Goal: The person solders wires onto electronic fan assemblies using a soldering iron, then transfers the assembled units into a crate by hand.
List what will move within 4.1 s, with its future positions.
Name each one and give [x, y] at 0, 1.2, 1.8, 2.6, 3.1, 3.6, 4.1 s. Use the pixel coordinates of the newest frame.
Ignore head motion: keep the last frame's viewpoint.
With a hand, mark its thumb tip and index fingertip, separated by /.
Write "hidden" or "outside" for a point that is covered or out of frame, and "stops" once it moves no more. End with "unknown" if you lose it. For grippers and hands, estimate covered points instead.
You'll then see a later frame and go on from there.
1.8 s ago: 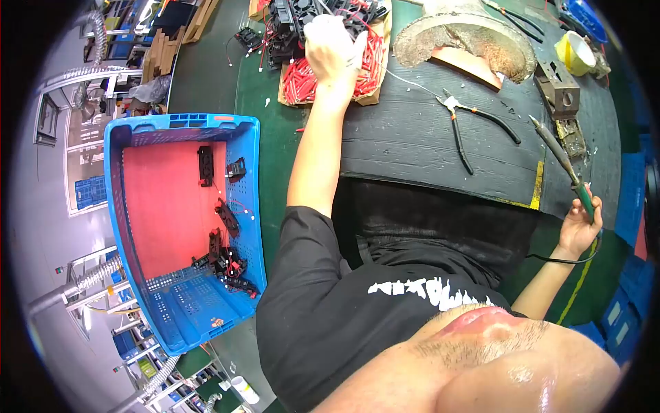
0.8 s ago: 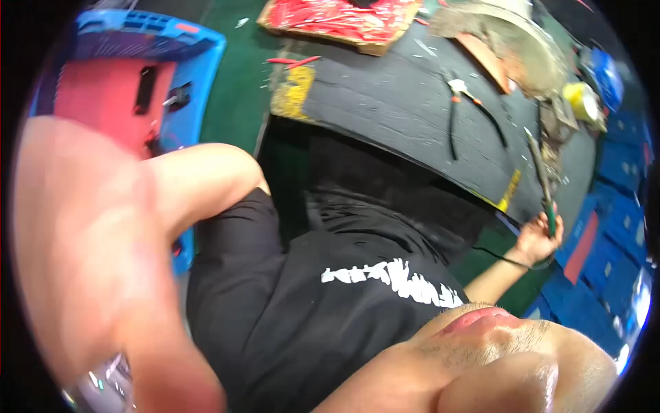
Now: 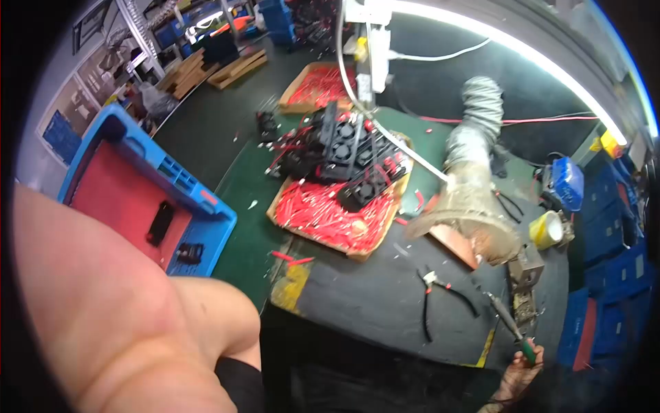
black dual-fan assembly: [162, 295] [162, 295] [162, 295] [171, 285] [384, 300] [443, 281] [414, 325]
left hand: [162, 411]/[143, 410] [311, 396]/outside [128, 249]/[113, 222] [154, 281]/[173, 267] [355, 327]/[389, 300] [439, 293]/[441, 271] [411, 305]/[408, 301]

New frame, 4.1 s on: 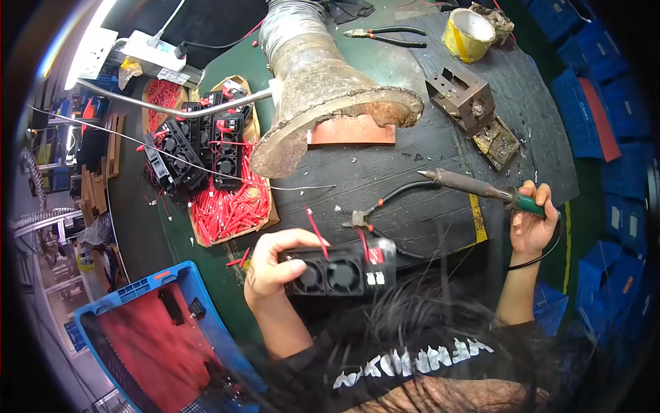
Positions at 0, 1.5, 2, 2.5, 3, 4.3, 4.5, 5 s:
black dual-fan assembly: [338, 271] [368, 213] [369, 208] [370, 212] [377, 199] [367, 168] [367, 169] [367, 176]
left hand: [302, 268]/[321, 245] [343, 215]/[332, 199] [403, 188]/[403, 172] [390, 237]/[392, 192] [397, 223]/[394, 180] [382, 184]/[375, 134] [395, 197]/[372, 137] [352, 209]/[340, 176]

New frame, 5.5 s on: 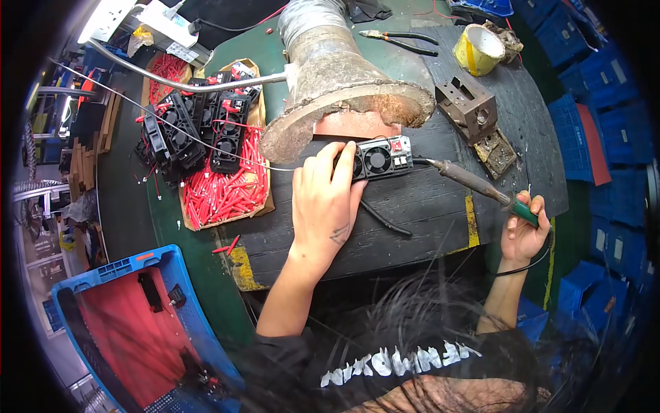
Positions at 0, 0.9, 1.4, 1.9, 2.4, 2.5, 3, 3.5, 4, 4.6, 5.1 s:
long silver solder wire: [179, 130] [153, 179] [223, 137] [250, 137] [263, 143] [263, 145] stops
left hand: [355, 185]/[352, 146] [292, 187]/[279, 188] [366, 183]/[369, 170] [366, 178]/[369, 164] [368, 178]/[372, 165] [368, 179]/[372, 166] [367, 175]/[370, 166] stops
right hand: [544, 210]/[534, 211] [544, 210]/[534, 211] [567, 225]/[549, 224] [567, 204]/[547, 208] [558, 200]/[537, 205] [557, 200]/[536, 204] [554, 200]/[532, 205] [555, 202]/[533, 208] [555, 203]/[532, 209] [554, 205]/[530, 211] [561, 211]/[534, 214]

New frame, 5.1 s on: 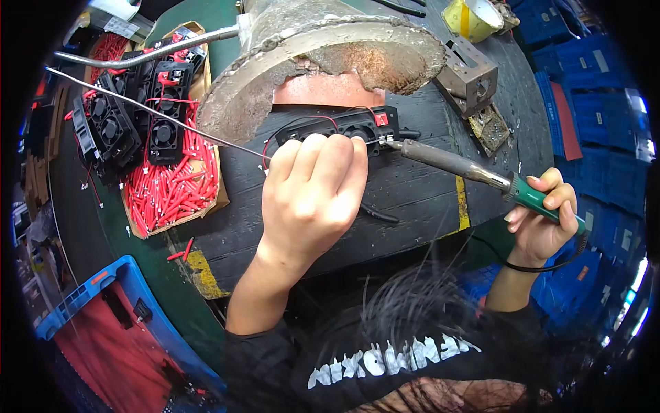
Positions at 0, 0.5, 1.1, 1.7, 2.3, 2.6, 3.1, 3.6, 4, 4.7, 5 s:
long silver solder wire: [199, 132] [200, 135] [203, 138] [202, 152] [201, 158] [201, 159] [204, 153] [207, 144] stops
left hand: [350, 158]/[350, 150] [350, 158]/[352, 151] [351, 159]/[351, 159] [348, 163]/[354, 149] [339, 166]/[341, 149] [337, 167]/[342, 146] [347, 168]/[355, 148] [347, 171]/[364, 145] [352, 171]/[367, 143] [348, 172]/[365, 143] [352, 164]/[357, 150]

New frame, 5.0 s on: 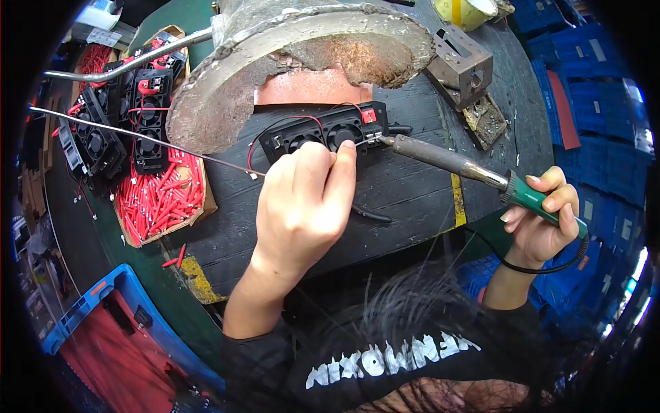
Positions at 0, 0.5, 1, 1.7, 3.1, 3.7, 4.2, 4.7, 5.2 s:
green-handled soldering iron: [483, 174] [484, 175] [485, 177] [514, 184] [561, 176] [564, 181] [563, 172] [563, 179] [565, 183]
long silver solder wire: [187, 151] [186, 159] [183, 161] [166, 168] [149, 249] [154, 248] [160, 250] stops
left hand: [338, 165]/[342, 150] [331, 167]/[334, 149] [315, 171]/[335, 142] [316, 160]/[324, 143] [299, 251]/[298, 247] [302, 248]/[299, 243] stops
right hand: [574, 208]/[545, 207] [574, 212]/[547, 208] [576, 214]/[547, 210] [584, 225]/[565, 222] [609, 193]/[591, 188] [603, 207]/[596, 200] [607, 188]/[596, 183] [600, 211]/[594, 191] [595, 224]/[592, 204]

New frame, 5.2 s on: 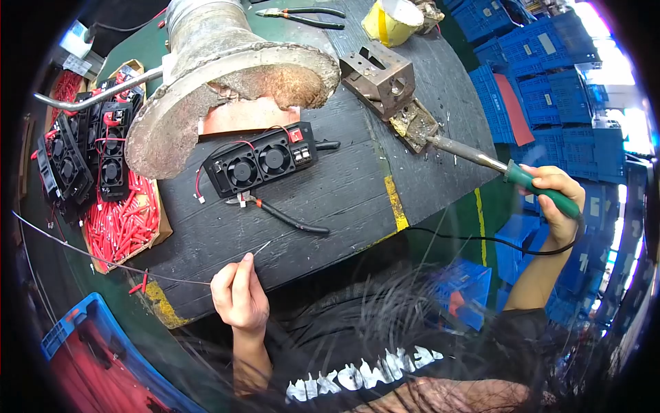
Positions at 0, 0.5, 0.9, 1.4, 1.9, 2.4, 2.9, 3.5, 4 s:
green-handled soldering iron: [502, 167] [505, 166] [514, 164] [504, 162] [495, 152] [490, 156] [493, 164] [449, 168] [405, 158]
long silver solder wire: [126, 267] [125, 267] [124, 266] [123, 265] [124, 266] [126, 267] [125, 266] [89, 260] [68, 264]
left hand: [249, 263]/[244, 255] [250, 261]/[245, 255] [250, 264]/[245, 258] [249, 265]/[246, 258] [248, 265]/[245, 258] [248, 265]/[245, 256] [247, 264]/[244, 256] [239, 278]/[237, 269] [157, 281]/[142, 266]
right hand: [542, 198]/[536, 180] [543, 200]/[537, 183] [555, 187]/[544, 175] [547, 182]/[533, 170] [536, 179]/[526, 163] [522, 194]/[518, 174] [524, 207]/[522, 187] [508, 192]/[493, 185] [473, 177]/[459, 170]

